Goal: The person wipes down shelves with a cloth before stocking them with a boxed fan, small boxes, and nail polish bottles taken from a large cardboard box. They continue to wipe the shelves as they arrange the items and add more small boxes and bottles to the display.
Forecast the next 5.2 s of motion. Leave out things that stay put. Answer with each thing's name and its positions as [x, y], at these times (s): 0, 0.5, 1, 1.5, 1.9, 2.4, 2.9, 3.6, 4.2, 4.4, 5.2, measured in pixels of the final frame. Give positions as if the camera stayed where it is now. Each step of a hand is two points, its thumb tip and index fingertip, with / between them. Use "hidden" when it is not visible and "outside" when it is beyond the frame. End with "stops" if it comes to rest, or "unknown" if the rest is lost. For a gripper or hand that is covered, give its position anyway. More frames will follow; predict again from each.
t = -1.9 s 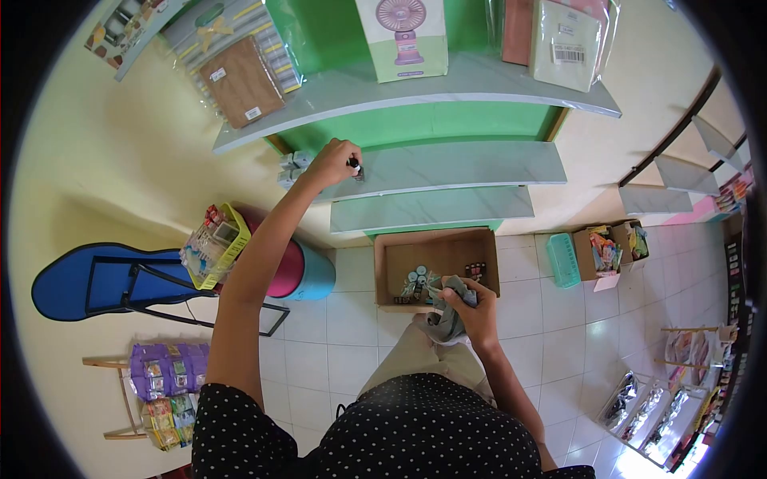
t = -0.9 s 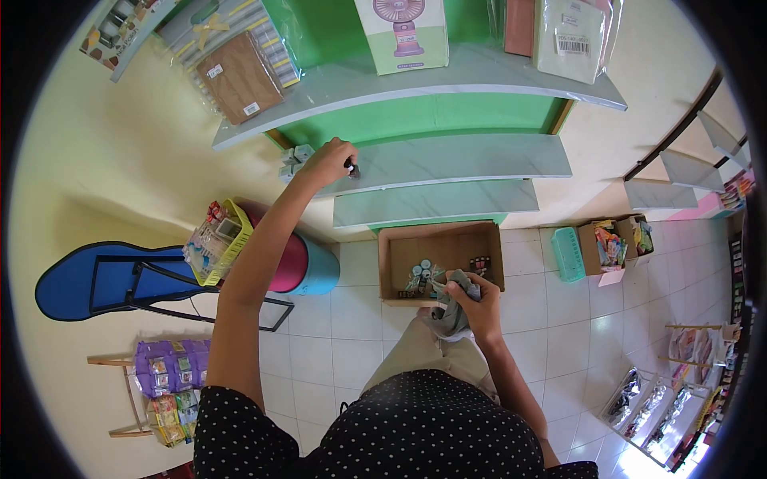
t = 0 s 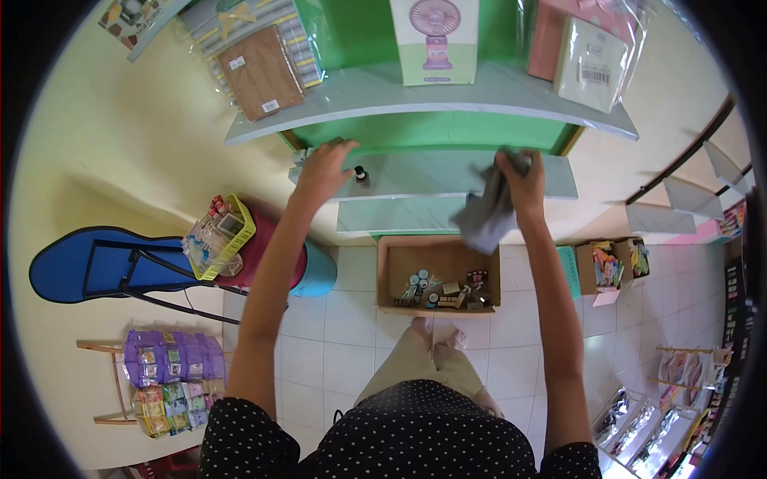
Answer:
gray cleaning cloth: [489, 206] [464, 162] [409, 219] [352, 301] [347, 309] [348, 307] [343, 312] [345, 306] [342, 307] stops
dark nail polish bottle with black cap: [362, 176] [362, 176] [362, 176] [359, 177] [396, 167] [387, 171] stops
small white and pink box: hidden [317, 158] [317, 158] [317, 158] [317, 158] [317, 158] [318, 159] [335, 179] stops
small white and pink box: hidden [301, 159] [301, 159] [301, 159] [301, 159] [301, 159] [301, 159] [301, 159] [298, 158] [304, 158] [319, 158]
left hand: [351, 173]/[355, 146] [292, 209]/[284, 190] [420, 242]/[383, 205] [354, 292]/[345, 274] [346, 309]/[348, 298] [346, 306]/[349, 295] [341, 310]/[343, 301] [343, 306]/[345, 295] [340, 307]/[341, 297] stops
right hand: [495, 163]/[514, 164] [458, 176]/[463, 162] [419, 201]/[415, 192] [358, 187]/[355, 162] [396, 178]/[392, 160] [358, 154]/[350, 132] [317, 159]/[309, 151] [335, 174]/[325, 169] [300, 155]/[294, 147] [299, 161]/[291, 156] [320, 163]/[322, 142]

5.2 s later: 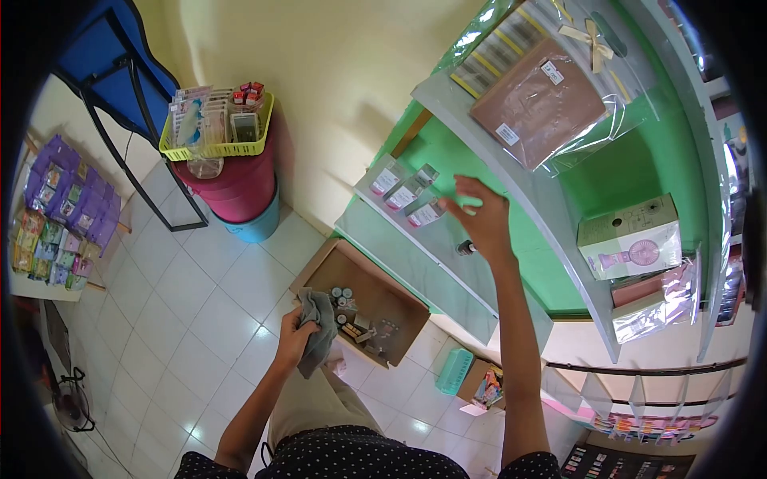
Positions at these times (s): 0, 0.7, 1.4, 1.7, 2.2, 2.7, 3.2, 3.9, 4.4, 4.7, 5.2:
dark nail polish bottle with black cap: [466, 248] [464, 244] [462, 241] [452, 240] stops
small white and pink box: [425, 214] [423, 215] [422, 216] [422, 216] [422, 216] [422, 216] [422, 216] [430, 208] [420, 177] stops
small white and pink box: [423, 178] [423, 178] [423, 178] [423, 178] [423, 178] [423, 169] [403, 160] stops
right hand: [443, 200]/[455, 179] [433, 224]/[445, 198] [453, 249]/[464, 233] [444, 248]/[453, 232] [479, 230]/[489, 205] [424, 173]/[424, 160] [408, 163]/[410, 151] [440, 211]/[448, 200] [423, 183]/[435, 169] [430, 188]/[443, 170] [443, 251]/[456, 231]

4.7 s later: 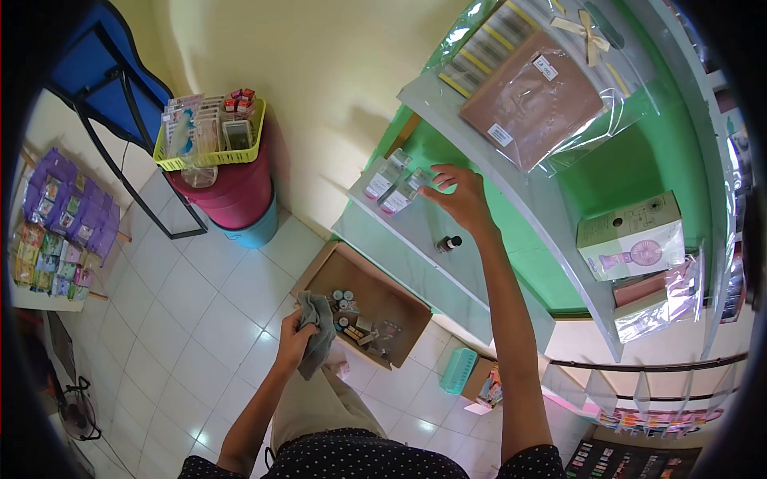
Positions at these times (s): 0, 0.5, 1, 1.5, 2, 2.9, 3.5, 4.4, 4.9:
gray cleaning cloth: [316, 331] [318, 331] [327, 336] [362, 334] [525, 298] [516, 357] [355, 382] [358, 365] [360, 365]
dark nail polish bottle with black cap: [448, 243] [448, 244] [423, 222] stops
left hand: [314, 330]/[318, 320] [316, 328]/[321, 318] [324, 333]/[330, 324] [365, 330]/[362, 316] [442, 308]/[451, 265] [433, 307]/[452, 286] [375, 345]/[377, 335] [379, 321]/[381, 312] [385, 326]/[383, 317]
right hand: [425, 191]/[437, 171] [440, 255]/[453, 233] [413, 232]/[422, 220] [387, 341]/[412, 305] [508, 304]/[517, 302] [518, 360]/[510, 363] [359, 386]/[352, 392] [361, 373]/[356, 373] [363, 375]/[359, 373]

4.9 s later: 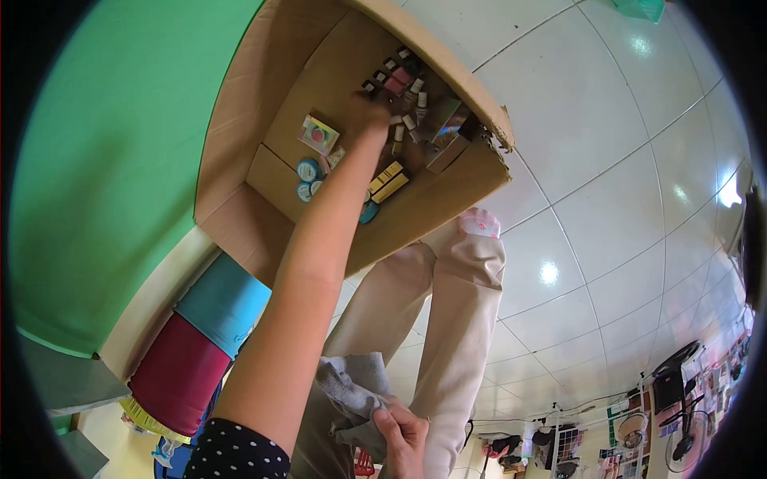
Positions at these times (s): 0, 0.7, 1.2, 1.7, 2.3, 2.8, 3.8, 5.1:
gray cleaning cloth: [352, 398] hidden hidden hidden hidden hidden outside [391, 476]
pink nail polish bottle: [391, 83] [391, 83] [391, 83] [391, 83] [391, 83] [391, 83] [391, 83] [369, 369]

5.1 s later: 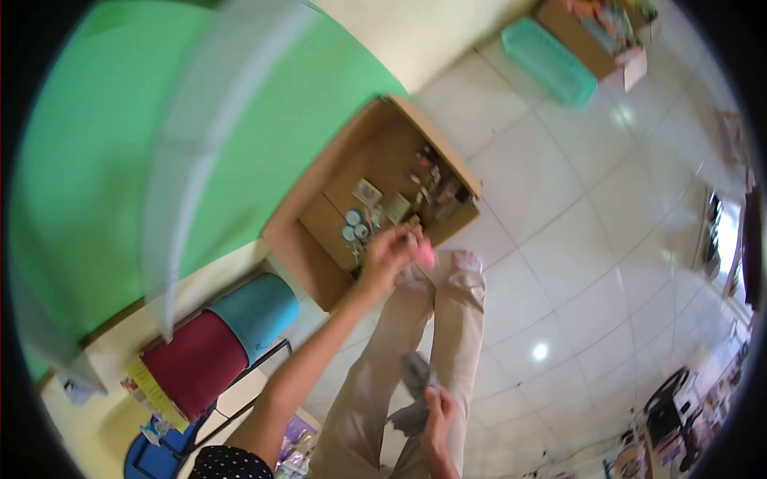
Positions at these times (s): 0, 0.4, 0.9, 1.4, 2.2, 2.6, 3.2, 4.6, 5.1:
gray cleaning cloth: [415, 389] outside hidden hidden hidden hidden hidden hidden hidden
pink nail polish bottle: [423, 251] [258, 467] hidden hidden hidden hidden hidden hidden hidden
left hand: [417, 247]/[416, 234] outside unknown
right hand: [424, 393]/[420, 392] outside unknown

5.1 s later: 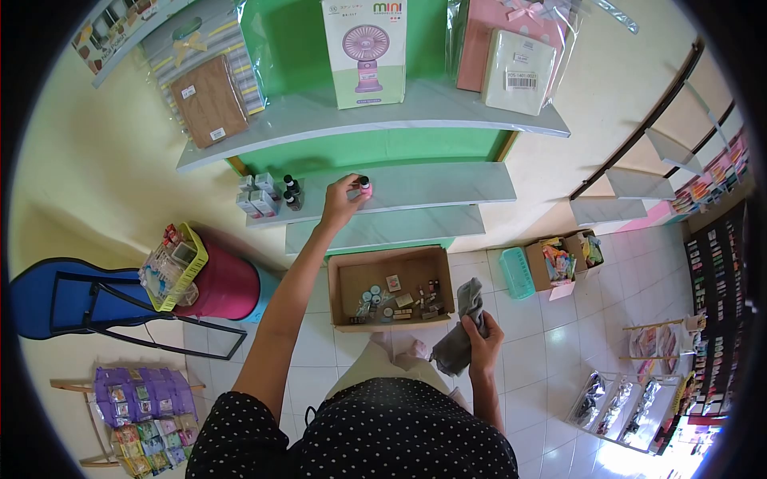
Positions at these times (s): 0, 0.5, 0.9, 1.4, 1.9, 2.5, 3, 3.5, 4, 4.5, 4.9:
gray cleaning cloth: [461, 328] [462, 330] [474, 343] [426, 364] [400, 347] [401, 356] [454, 318] [450, 338] [454, 329] [511, 298] [518, 277]
black and gold box with pink picture: hidden hidden [403, 312] [403, 312] [403, 312] [410, 312] [434, 334] [431, 281] [453, 264] [489, 251] [483, 250]
black and gold box with heart picture: hidden hidden [403, 316] [403, 316] [403, 316] [407, 308] [410, 298] [415, 270] [430, 250] [443, 254] [441, 265]
left hand: [369, 196]/[366, 182] [370, 196]/[368, 182] [350, 208]/[336, 192] [399, 311]/[406, 298] [403, 317]/[403, 309] [413, 314]/[409, 307] [444, 322]/[439, 314] [430, 274]/[434, 277] [459, 263]/[450, 250] [463, 252]/[452, 237] [464, 264]/[457, 252]
right hand: [466, 318]/[469, 314] [467, 320]/[471, 315] [480, 332]/[483, 330] [428, 357]/[430, 359] [400, 350]/[402, 348] [400, 356]/[401, 356] [446, 332]/[454, 322] [461, 339]/[463, 339] [458, 298]/[473, 276] [507, 266]/[506, 245] [508, 242]/[502, 228]

